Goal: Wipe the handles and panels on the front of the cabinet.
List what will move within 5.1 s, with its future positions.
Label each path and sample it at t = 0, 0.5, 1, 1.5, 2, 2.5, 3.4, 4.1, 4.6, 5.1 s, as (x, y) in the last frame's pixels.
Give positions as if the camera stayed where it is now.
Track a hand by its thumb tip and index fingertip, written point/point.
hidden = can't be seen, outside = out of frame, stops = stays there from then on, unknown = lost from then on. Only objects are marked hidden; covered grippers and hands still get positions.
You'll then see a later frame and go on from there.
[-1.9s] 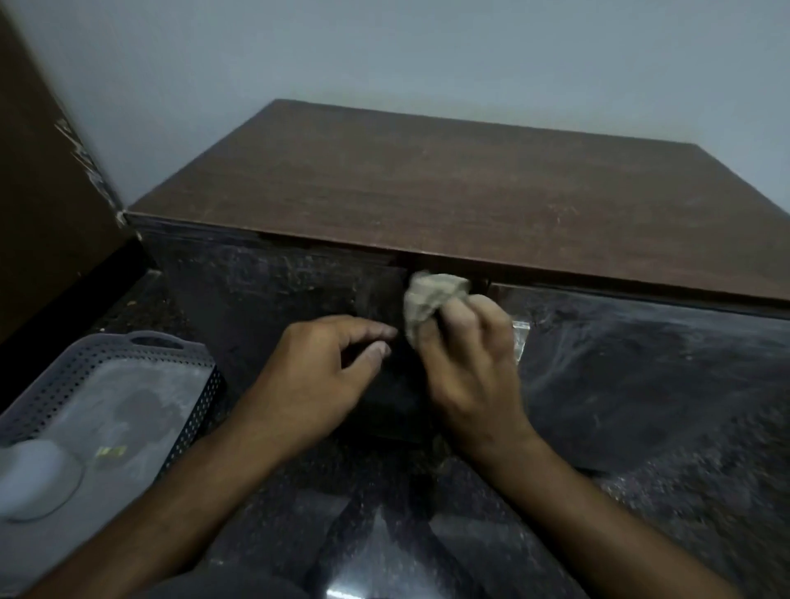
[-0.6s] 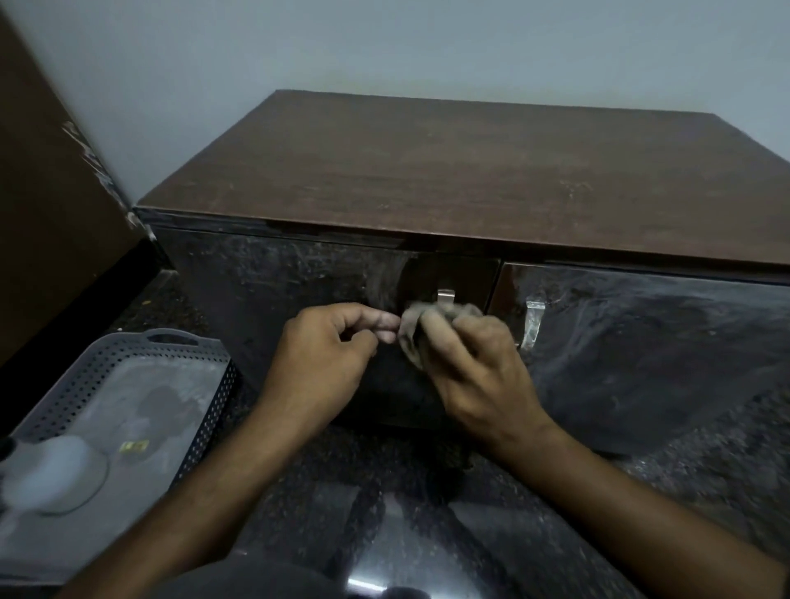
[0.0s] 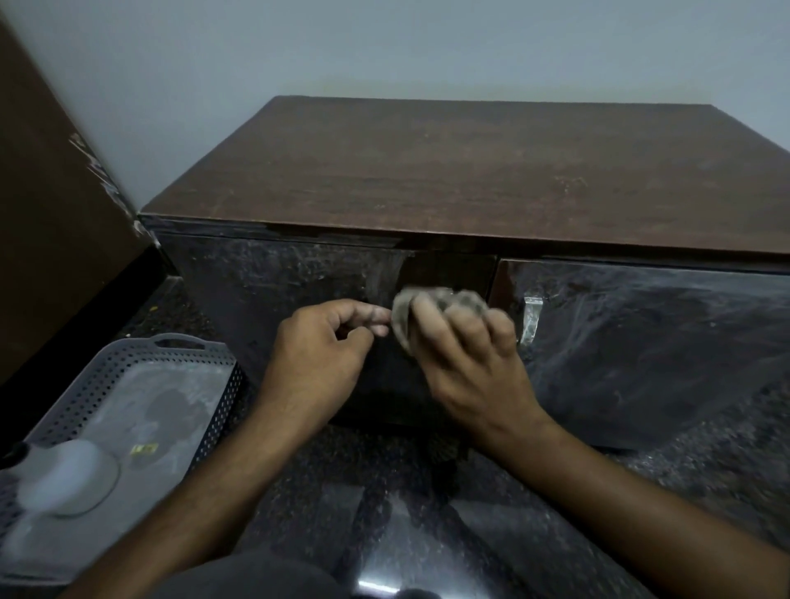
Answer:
striped beige cleaning cloth: (415, 311) (428, 336) (427, 346) (434, 366) (447, 365) (423, 356) (415, 334) (417, 334) (431, 357) (439, 363)
left hand: (363, 329)/(397, 316) (383, 344)/(409, 314) (383, 335)/(411, 306) (383, 344)/(415, 306) (385, 339)/(415, 304) (375, 339)/(412, 298) (374, 360)/(408, 306) (372, 344)/(405, 311) (388, 358)/(421, 309) (399, 366)/(432, 312)
right hand: (423, 344)/(409, 306) (424, 361)/(413, 330) (441, 357)/(436, 333) (441, 392)/(455, 373) (457, 390)/(454, 372) (430, 370)/(433, 352) (434, 368)/(439, 374) (442, 353)/(436, 333) (453, 362)/(453, 350) (450, 376)/(454, 366)

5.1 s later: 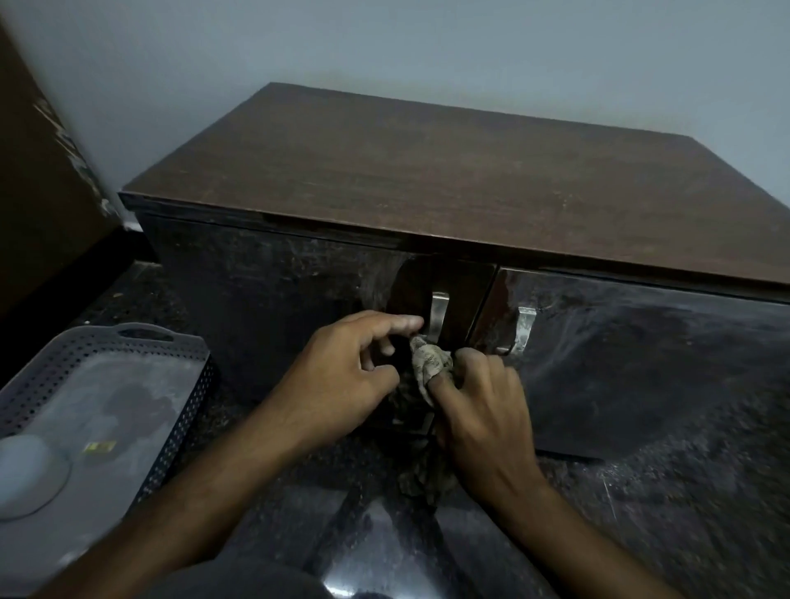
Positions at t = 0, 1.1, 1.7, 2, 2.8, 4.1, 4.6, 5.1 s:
striped beige cleaning cloth: (427, 368) (443, 381) (423, 370) (432, 374) (430, 399) (423, 385) stops
left hand: (390, 370)/(427, 316) (440, 310)/(427, 328) (435, 298)/(437, 313) (428, 296)/(433, 304) (440, 288)/(437, 304) (422, 291)/(432, 301) (432, 304)/(427, 318) (435, 320)/(435, 332)
right hand: (438, 381)/(442, 371) (460, 341)/(465, 368) (444, 338)/(440, 374) (443, 318)/(434, 340) (439, 331)/(434, 343) (439, 312)/(433, 333) (441, 349)/(440, 335) (438, 366)/(433, 362)

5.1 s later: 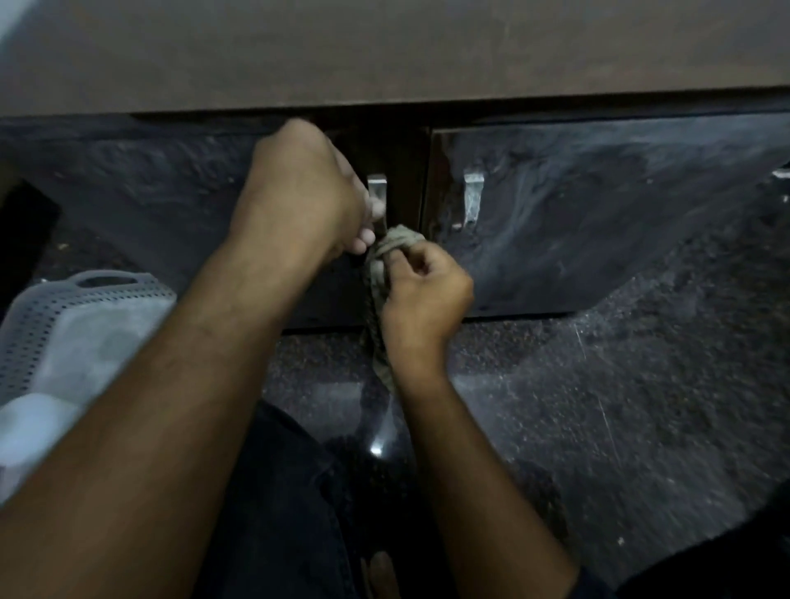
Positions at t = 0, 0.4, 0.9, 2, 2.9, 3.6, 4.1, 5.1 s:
striped beige cleaning cloth: (383, 278) (364, 274) (383, 231) (383, 195) (383, 224) (375, 234) (371, 243) (463, 150)
left hand: (378, 207)/(378, 221) (372, 203)/(376, 210) (374, 199)/(375, 206) (360, 191)/(369, 197) (353, 225)/(366, 219) (351, 210)/(354, 228) (356, 216)/(358, 201) (409, 123)/(421, 140)
right hand: (395, 255)/(389, 252) (373, 250)/(378, 247) (384, 242)/(379, 232) (388, 207)/(382, 207) (381, 226)/(383, 225) (379, 234)/(385, 226) (376, 247)/(391, 234) (481, 172)/(479, 155)

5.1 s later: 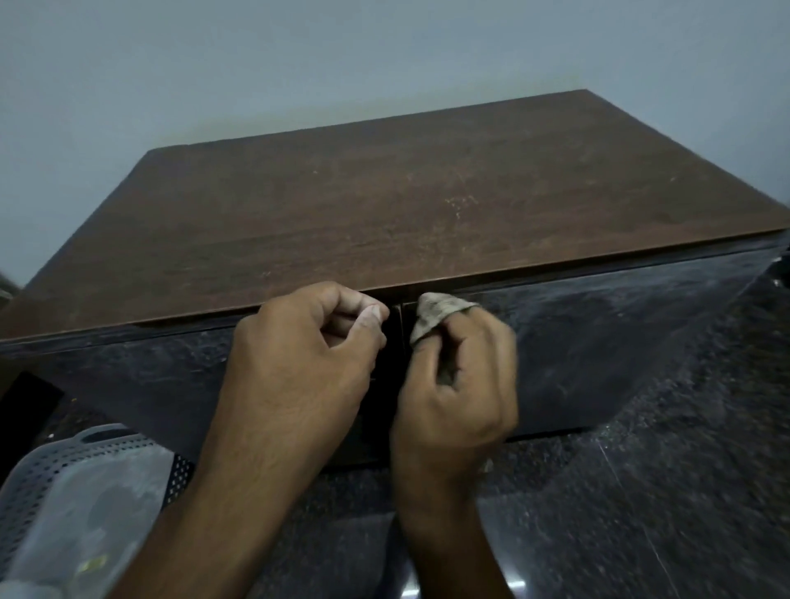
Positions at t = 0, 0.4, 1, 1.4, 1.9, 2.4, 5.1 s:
striped beige cleaning cloth: (434, 314) (439, 324) (463, 346) (467, 361) (445, 339) (459, 385) hidden
left hand: (379, 305)/(391, 319) (387, 332)/(396, 347) (411, 335)/(420, 350) (425, 338)/(432, 354) (424, 344)/(427, 357) (423, 347)/(426, 364) (391, 358)/(423, 336)
right hand: (455, 330)/(450, 317) (455, 329)/(446, 320) (477, 343)/(477, 341) (473, 372)/(470, 353) (445, 350)/(445, 345) (477, 343)/(484, 341) unknown

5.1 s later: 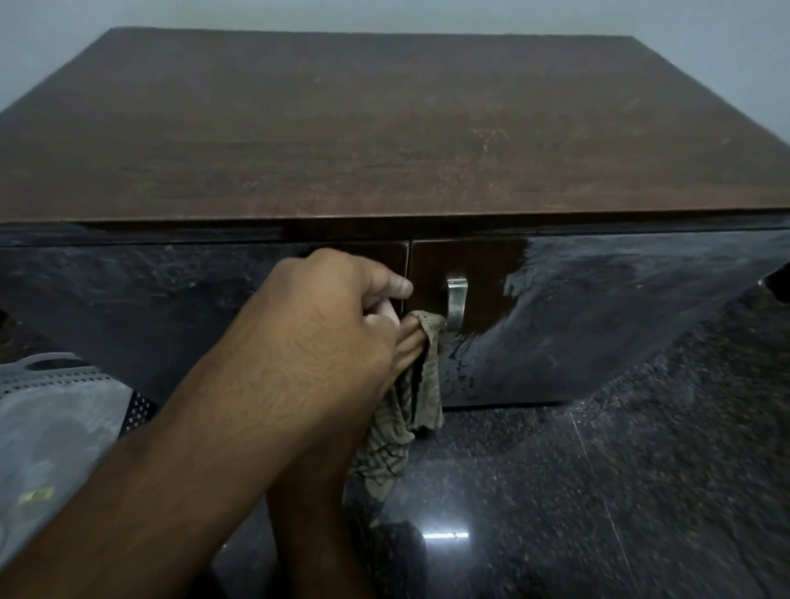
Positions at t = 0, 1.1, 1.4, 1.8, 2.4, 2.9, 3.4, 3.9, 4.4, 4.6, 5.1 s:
striped beige cleaning cloth: hidden (467, 299) (451, 280) (455, 277) (449, 365) (412, 439) (405, 447) (441, 378) (438, 390) (436, 371) (464, 474)
left hand: (391, 303)/(430, 282) (404, 319)/(447, 273) (392, 326)/(434, 278) (402, 331)/(444, 273) (413, 328)/(450, 276) (410, 341)/(458, 291) (416, 337)/(462, 282) (413, 337)/(461, 285) (407, 347)/(449, 301) (403, 357)/(446, 309) (412, 375)/(446, 323)

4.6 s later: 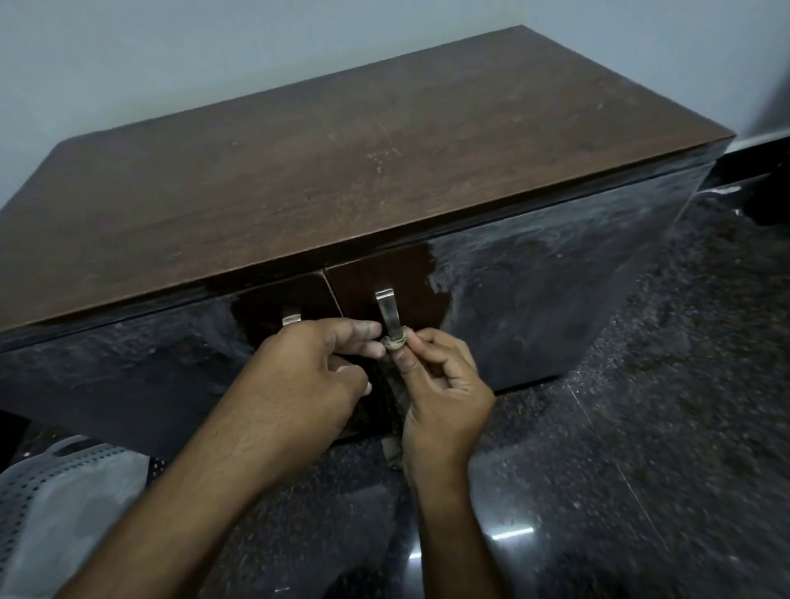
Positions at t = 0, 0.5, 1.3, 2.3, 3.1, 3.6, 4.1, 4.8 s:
striped beige cleaning cloth: (394, 377) (442, 467) (404, 352) (388, 370) (399, 370) (399, 362) (397, 346) (376, 309)
left hand: (352, 372)/(383, 319) (367, 386)/(391, 331) (366, 374)/(378, 315) (361, 375)/(369, 314) (362, 385)/(375, 322) (367, 377)/(379, 312) (371, 365)/(388, 305) (352, 358)/(369, 310)
right hand: (399, 350)/(405, 338) (399, 357)/(407, 340) (411, 355)/(403, 322) (403, 361)/(403, 353) (415, 359)/(418, 355) (416, 336)/(415, 333) (417, 290)/(428, 276) (398, 303)/(391, 295)

